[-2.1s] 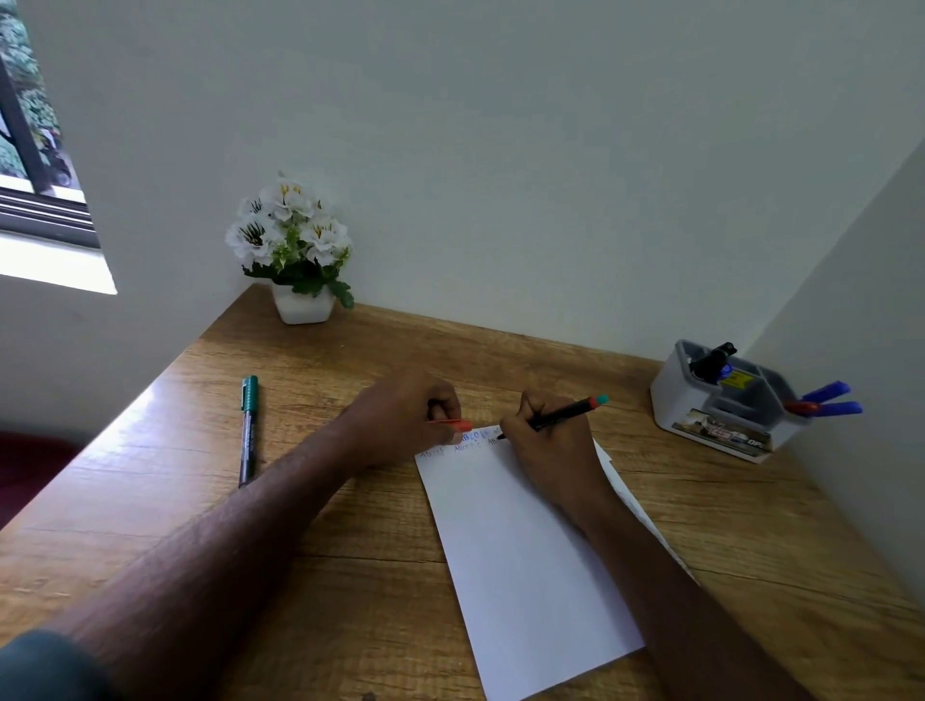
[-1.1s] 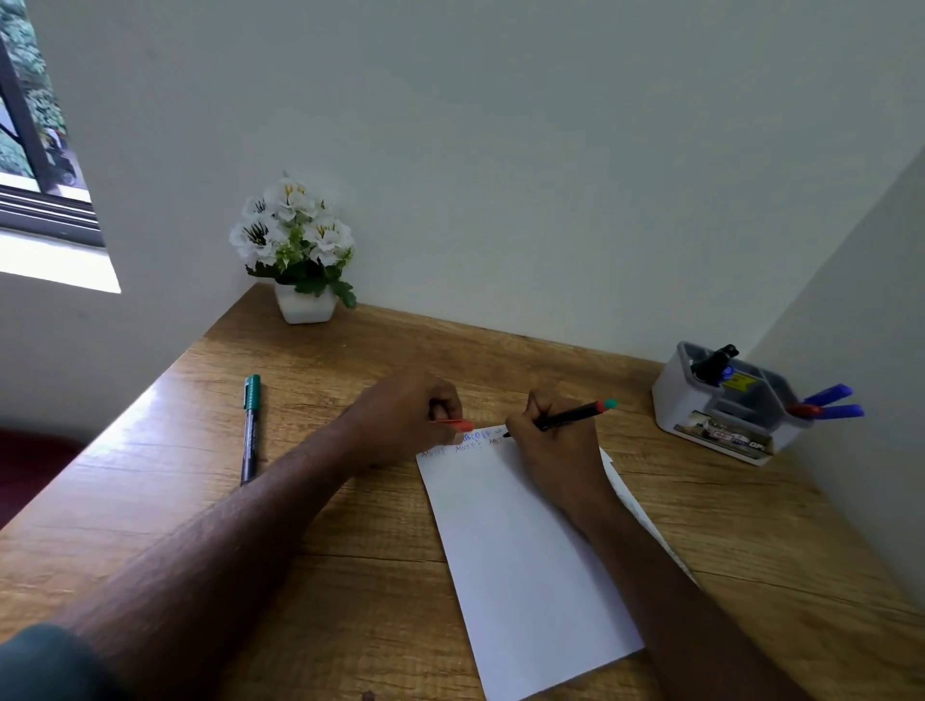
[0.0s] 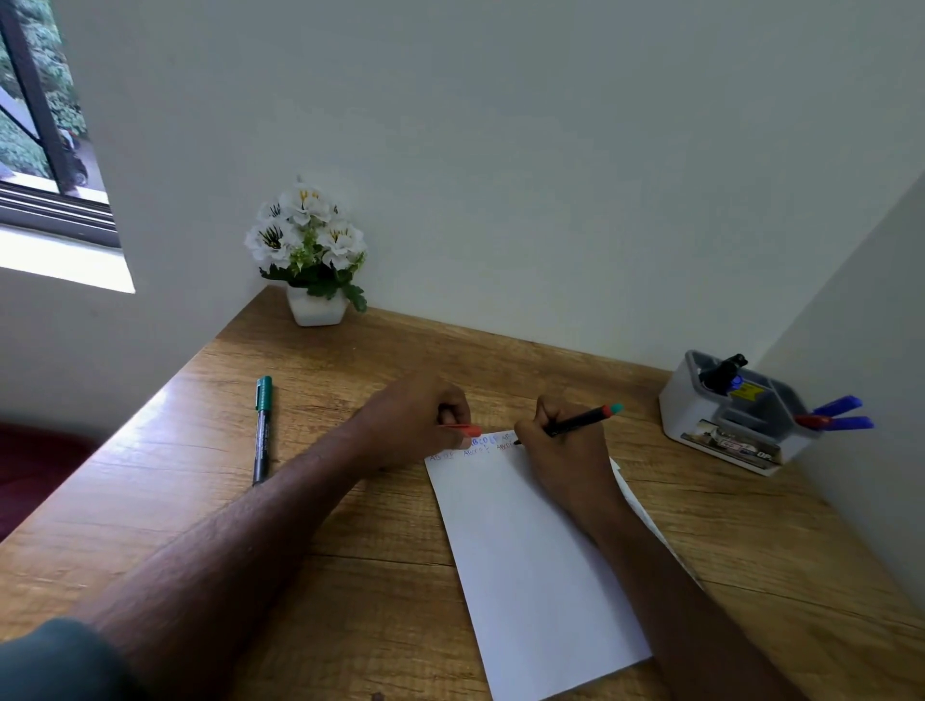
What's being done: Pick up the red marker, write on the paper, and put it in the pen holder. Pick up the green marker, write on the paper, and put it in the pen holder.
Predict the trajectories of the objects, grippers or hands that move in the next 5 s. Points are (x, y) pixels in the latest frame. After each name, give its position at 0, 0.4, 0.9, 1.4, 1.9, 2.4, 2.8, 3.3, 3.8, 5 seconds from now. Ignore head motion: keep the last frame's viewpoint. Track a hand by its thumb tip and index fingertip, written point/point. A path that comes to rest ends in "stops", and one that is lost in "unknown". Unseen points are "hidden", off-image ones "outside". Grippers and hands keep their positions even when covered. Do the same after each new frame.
red marker: (572, 423) (575, 423) (600, 418) (588, 425) (564, 413) (567, 364) (643, 358) (823, 405) hidden (808, 409)
green marker: (262, 429) (262, 429) (262, 429) (262, 429) (262, 429) (262, 429) (262, 429) (262, 429) (262, 429) (471, 414)
red marker cap: (464, 429) (465, 430) (468, 406) (479, 403) (502, 409) (513, 388) (688, 386) (812, 420) hidden (812, 408)
green marker cap: (263, 393) (263, 393) (263, 393) (263, 393) (263, 393) (263, 393) (263, 393) (263, 393) (263, 393) (526, 393)
left hand: (470, 435)/(470, 429) (471, 435)/(469, 429) (479, 415)/(479, 404) (489, 412)/(496, 403) (511, 414)/(513, 413) (507, 413)/(502, 391) (583, 390)/(582, 385) (690, 405)/(701, 406) (639, 393)/(634, 391) (429, 425)/(437, 444)
right hand: (525, 426)/(549, 441) (526, 425)/(549, 441) (544, 401)/(550, 409) (542, 415)/(541, 421) (520, 403)/(546, 417) (537, 381)/(525, 372) (666, 370)/(659, 352) (845, 390)/(848, 380) (756, 354)/(759, 350) (487, 405)/(481, 414)

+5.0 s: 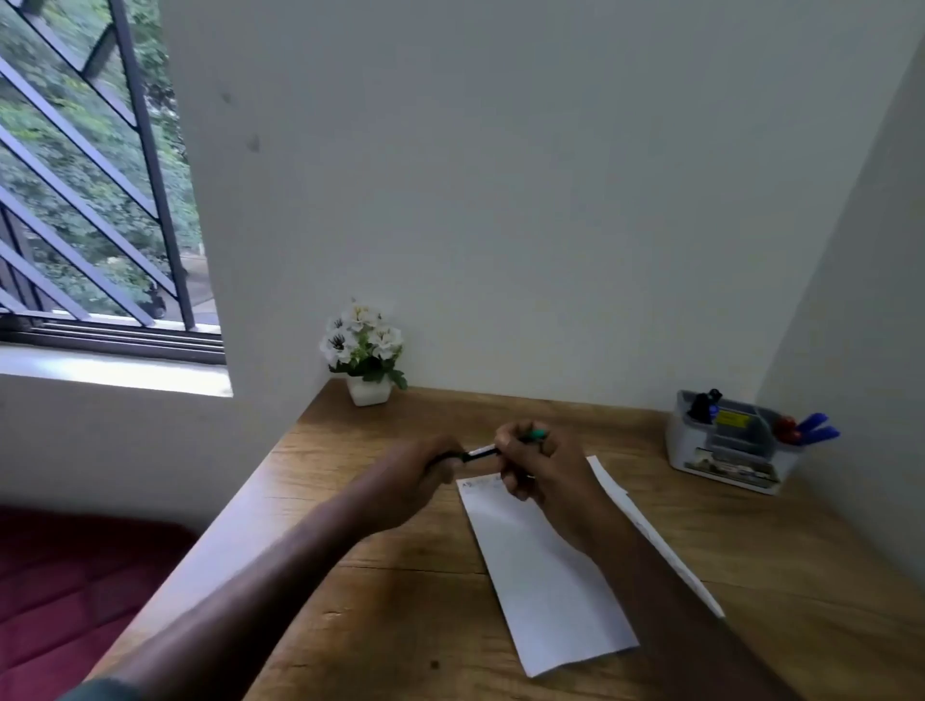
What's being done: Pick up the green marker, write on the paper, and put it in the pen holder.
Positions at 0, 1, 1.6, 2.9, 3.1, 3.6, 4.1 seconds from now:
green marker: (487, 451) (606, 477) (591, 467) stops
green marker cap: (532, 435) (493, 460) (495, 476) stops
left hand: (457, 462)/(464, 476) (521, 484)/(510, 457) (519, 484)/(515, 476) stops
right hand: (496, 441)/(493, 449) (564, 476)/(557, 479) (554, 478)/(566, 486) stops

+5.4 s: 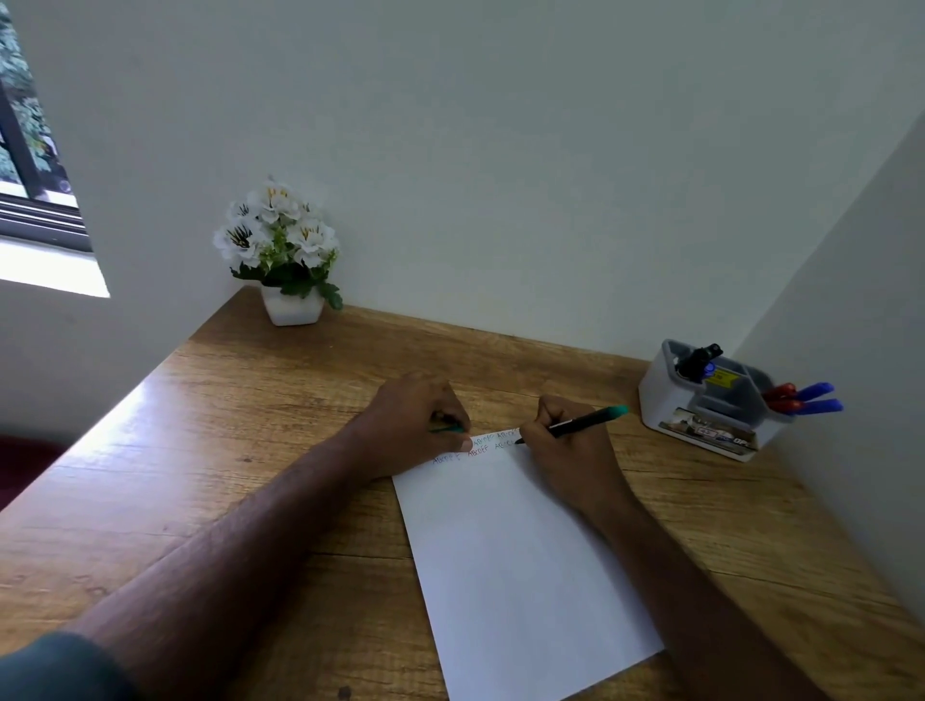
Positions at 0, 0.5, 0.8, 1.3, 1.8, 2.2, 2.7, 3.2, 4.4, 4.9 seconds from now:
green marker: (575, 425) (577, 423) (575, 425) (576, 424) (595, 424) (569, 424) (563, 428) (565, 413) (776, 386) (781, 350)
green marker cap: (449, 428) (451, 427) (449, 427) (449, 428) (439, 427) (459, 409) (469, 413) (499, 410) hidden (787, 345)
left hand: (475, 440)/(473, 427) (475, 440)/(473, 425) (475, 441)/(473, 427) (474, 440)/(473, 426) (446, 437)/(440, 428) (461, 414)/(472, 408) (471, 416)/(485, 414) (498, 413)/(507, 415) (690, 411)/(687, 395) (695, 424)/(689, 382)
right hand: (527, 429)/(552, 441) (530, 427)/(551, 439) (528, 429)/(554, 439) (530, 429)/(551, 438) (550, 405)/(557, 421) (534, 416)/(539, 421) (525, 419)/(530, 422) (521, 406)/(538, 413) (771, 371)/(787, 378) (851, 396)/(780, 404)

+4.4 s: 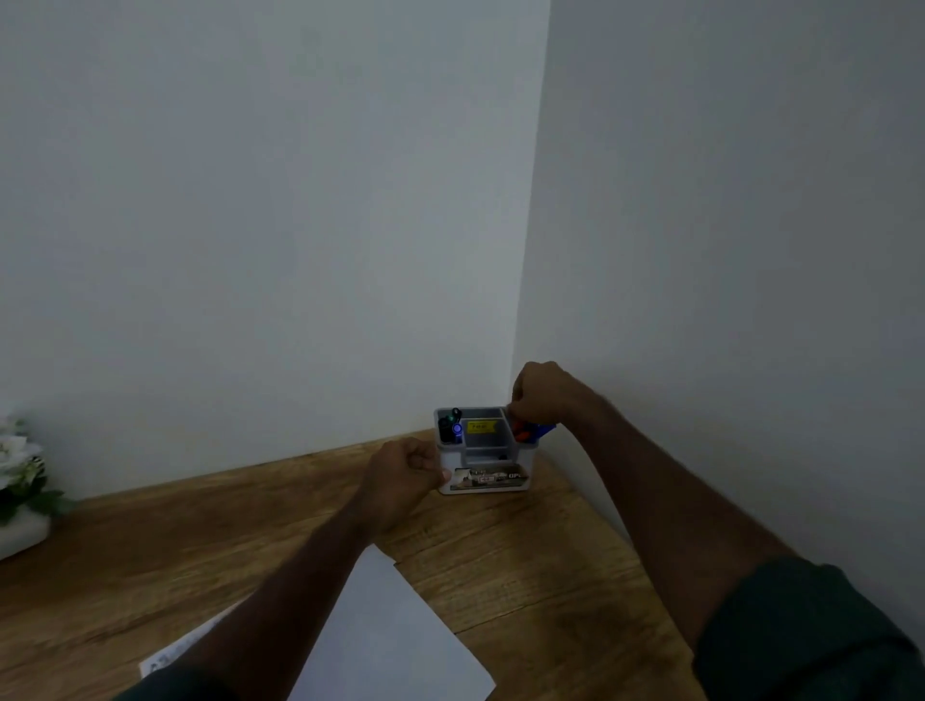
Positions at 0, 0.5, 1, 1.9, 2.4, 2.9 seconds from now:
green marker: (520, 419) (511, 391) stops
white sheet of paper: (361, 650) (361, 650) (361, 650) (361, 650) (331, 642) (341, 664)
gray pen holder: (484, 451) (481, 446) (472, 422) stops
left hand: (452, 473)/(445, 460) (462, 482)/(452, 444) (456, 463)/(441, 422) (344, 528)/(351, 529) outside/(219, 637) (197, 677)/(209, 598)
right hand: (507, 411)/(524, 410) (560, 411)/(523, 435) (544, 378)/(512, 407) (421, 519)/(410, 515) (368, 601)/(357, 584) (366, 608)/(362, 576)

